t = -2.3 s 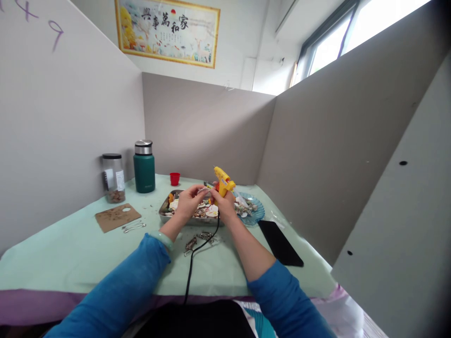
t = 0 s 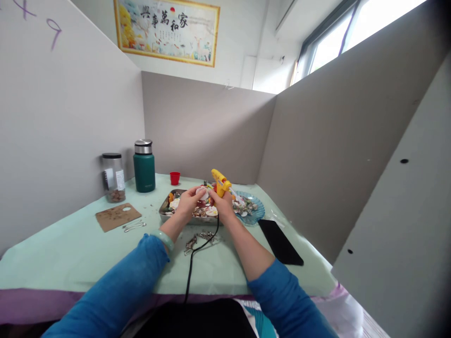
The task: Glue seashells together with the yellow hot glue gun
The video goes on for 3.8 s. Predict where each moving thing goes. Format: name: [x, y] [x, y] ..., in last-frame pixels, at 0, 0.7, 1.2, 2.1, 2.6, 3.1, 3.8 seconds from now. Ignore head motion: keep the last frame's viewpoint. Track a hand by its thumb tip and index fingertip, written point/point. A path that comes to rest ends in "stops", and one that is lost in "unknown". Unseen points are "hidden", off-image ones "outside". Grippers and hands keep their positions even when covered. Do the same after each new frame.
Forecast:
yellow hot glue gun: [221, 182] [221, 183] [223, 181] [213, 187] [213, 187] [215, 186] [216, 184]
white seashell: [203, 193] [203, 193] [199, 190] [191, 185] stops
left hand: [207, 190]/[206, 189] [206, 191]/[206, 188] [202, 188]/[202, 188] [196, 183]/[193, 185] stops
right hand: [210, 190]/[213, 186] [210, 190]/[213, 186] [215, 186]/[214, 185] [207, 193]/[208, 204] [207, 193]/[209, 203] unknown

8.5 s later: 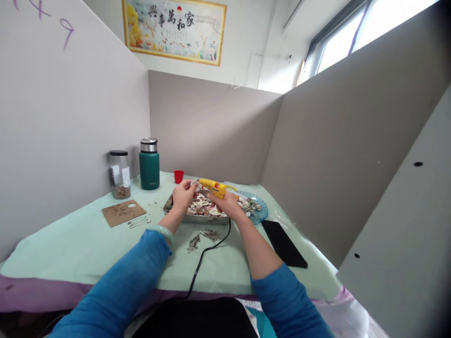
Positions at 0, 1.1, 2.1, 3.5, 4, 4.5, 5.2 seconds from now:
yellow hot glue gun: [215, 188] hidden [215, 188] hidden [223, 183] stops
white seashell: [195, 183] [195, 184] [194, 183] [209, 192] stops
left hand: [199, 182]/[197, 183] [198, 182]/[197, 183] [199, 182]/[196, 183] [210, 187]/[209, 187] stops

